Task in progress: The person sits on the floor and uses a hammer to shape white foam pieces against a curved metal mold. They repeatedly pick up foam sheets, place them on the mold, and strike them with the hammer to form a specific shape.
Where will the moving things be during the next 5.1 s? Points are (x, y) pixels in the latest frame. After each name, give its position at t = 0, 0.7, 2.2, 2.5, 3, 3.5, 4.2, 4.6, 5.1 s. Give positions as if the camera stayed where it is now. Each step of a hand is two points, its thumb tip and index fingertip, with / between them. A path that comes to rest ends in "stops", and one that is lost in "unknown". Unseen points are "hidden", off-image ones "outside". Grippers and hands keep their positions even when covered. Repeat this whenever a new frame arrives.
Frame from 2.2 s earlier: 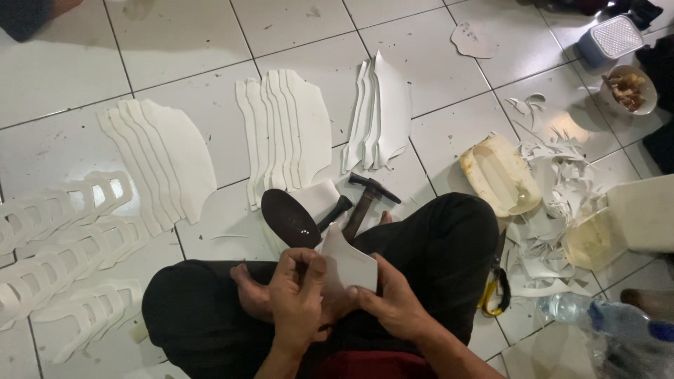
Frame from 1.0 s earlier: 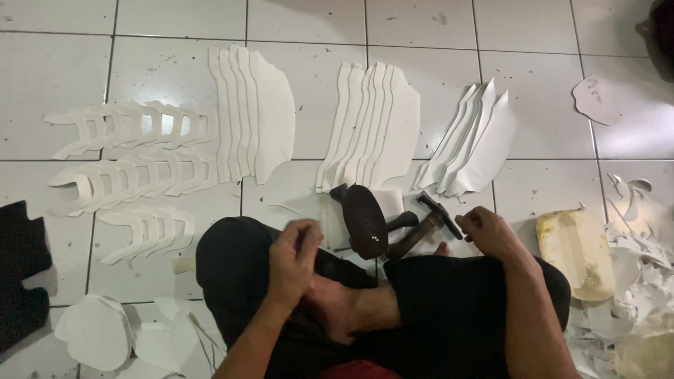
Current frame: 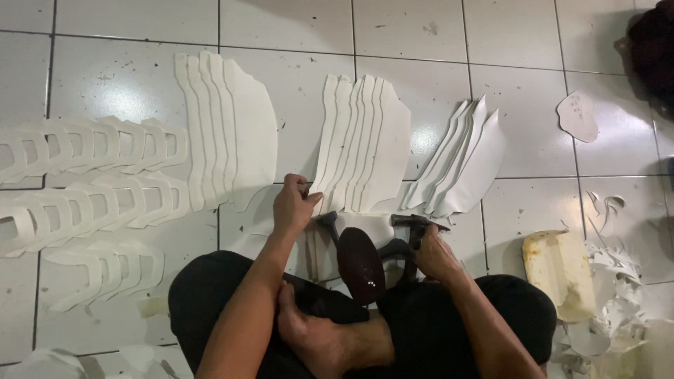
dark metal hammer: (418, 232) (424, 217) (445, 246) (448, 269) (406, 304) (414, 298) (418, 293) (422, 301) (409, 294)
white curved foam sheet: (325, 137) (308, 148) (254, 363) (340, 357) (342, 349) (340, 355) stops
left hand: (320, 196)/(304, 185) (282, 191)/(288, 180) (247, 313)/(240, 313) (357, 310)/(354, 307) (366, 293)/(370, 282) (374, 292)/(380, 282) (372, 292)/(380, 279) (369, 287)/(378, 277) (374, 294)/(372, 286)
right hand: (407, 249)/(423, 236) (420, 239)/(433, 230) (435, 265)/(441, 254) (440, 291)/(442, 273) (410, 330)/(416, 293) (409, 325)/(414, 306) (413, 315)/(418, 290) (414, 314)/(423, 281) (403, 311)/(409, 279)

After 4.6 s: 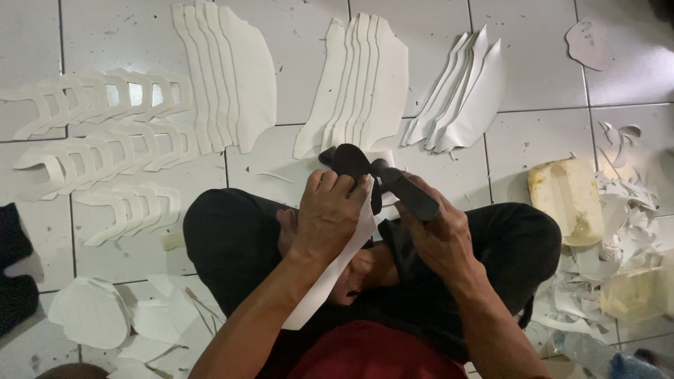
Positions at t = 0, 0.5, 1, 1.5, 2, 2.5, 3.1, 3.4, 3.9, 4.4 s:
dark metal hammer: (408, 194) (397, 192) (399, 196) (395, 196) (387, 205) (395, 201) (392, 191) (389, 197) stops
white curved foam sheet: (336, 260) (337, 260) (337, 260) (337, 263) (338, 262) (338, 263) (350, 250) stops
left hand: (359, 188)/(367, 178) (363, 191)/(361, 185) (362, 190)/(360, 186) (359, 193)/(357, 191) (362, 197)/(356, 192) (360, 196)/(353, 197) (360, 194)/(359, 190) (358, 191)/(357, 189) (358, 198)/(355, 201) (348, 201)/(345, 187)
right hand: (400, 205)/(408, 173) (391, 207)/(396, 176) (395, 205)/(400, 175) (390, 211)/(395, 181) (389, 221)/(387, 189) (385, 211)/(393, 181) (388, 208)/(392, 178) (391, 215)/(391, 180) (381, 212)/(384, 186) (382, 209)/(386, 184)

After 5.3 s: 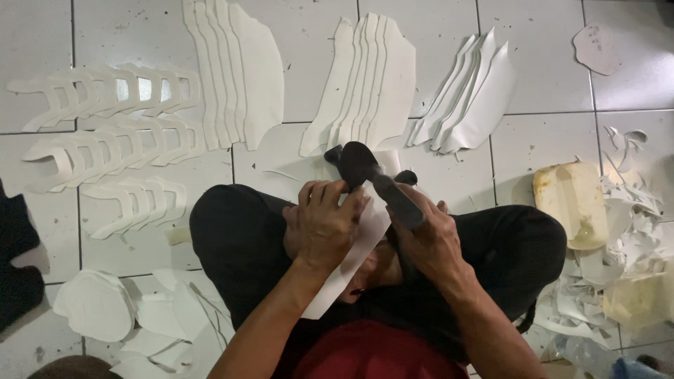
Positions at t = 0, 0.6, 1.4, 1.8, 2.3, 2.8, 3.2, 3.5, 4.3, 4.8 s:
dark metal hammer: (398, 201) (397, 200) (387, 210) (393, 213) (437, 202) (496, 178) (587, 109) (431, 195) (405, 191) (405, 192)
white curved foam sheet: (355, 248) (353, 249) (352, 254) (353, 253) (360, 240) (414, 211) (435, 146) (382, 180) (379, 186) (378, 185)
left hand: (360, 197)/(360, 190) (362, 199)/(360, 195) (356, 198)/(353, 205) (364, 197)/(355, 200) (360, 222)/(346, 205) (389, 247)/(375, 224) (376, 195)/(372, 186) (377, 185)/(365, 180) (371, 186)/(372, 178) (369, 187)/(369, 182)
right hand: (389, 210)/(393, 183) (391, 201)/(396, 183) (388, 225)/(388, 198) (391, 224)/(395, 195) (411, 213)/(417, 211) (443, 188)/(465, 185) (542, 108)/(545, 118) (414, 212)/(422, 205) (399, 207)/(406, 185) (394, 204)/(402, 182)

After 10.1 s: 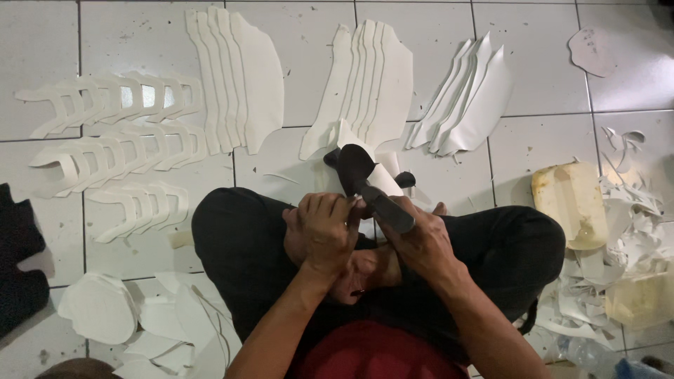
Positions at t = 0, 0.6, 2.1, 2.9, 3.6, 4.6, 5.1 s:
dark metal hammer: (388, 211) (391, 223) (528, 222) (516, 218) (541, 214) (502, 161) (465, 145)
white curved foam sheet: (383, 181) (386, 184) (424, 241) (412, 252) (443, 235) (479, 114) (479, 114)
left hand: (360, 199)/(353, 203) (356, 207)/(358, 200) (442, 257)/(432, 201) (446, 235)/(445, 217) (416, 270)/(402, 266) (294, 157)/(294, 157) (266, 123)/(247, 120)
right hand: (382, 223)/(386, 204) (392, 224)/(390, 213) (470, 240)/(492, 238) (462, 232)/(483, 231) (490, 218)/(507, 217) (478, 161)/(483, 165) (446, 150)/(450, 157)

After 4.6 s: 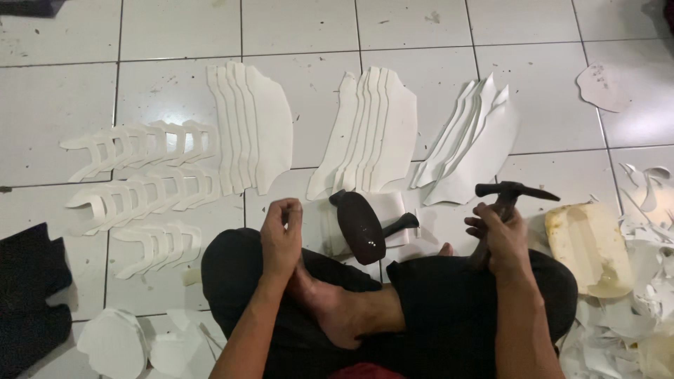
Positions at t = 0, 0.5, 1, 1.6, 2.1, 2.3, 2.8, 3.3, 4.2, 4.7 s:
dark metal hammer: (505, 204) (468, 188) (463, 188) (467, 195) (475, 204) (468, 209) (470, 218) (425, 256) (405, 243) (399, 244)
white curved foam sheet: (272, 127) (272, 127) (271, 121) (270, 195) (282, 347) (278, 347) (289, 338) (345, 304) (341, 304) (338, 305)
left hand: (295, 203)/(296, 203) (275, 166)/(258, 164) (266, 167)/(260, 166) (260, 201)/(261, 196) outside (257, 307)/(259, 293) (287, 266)/(276, 248) (360, 236)/(361, 230) (359, 242)/(367, 232) (353, 243)/(366, 230)
right hand: (481, 204)/(486, 207) (448, 192)/(453, 198) (446, 192)/(450, 197) (448, 197)/(453, 202) (453, 210)/(459, 207) (451, 216)/(452, 215) (455, 224)/(455, 225) (419, 274)/(423, 271) (396, 261)/(408, 256) (389, 257)/(400, 236)

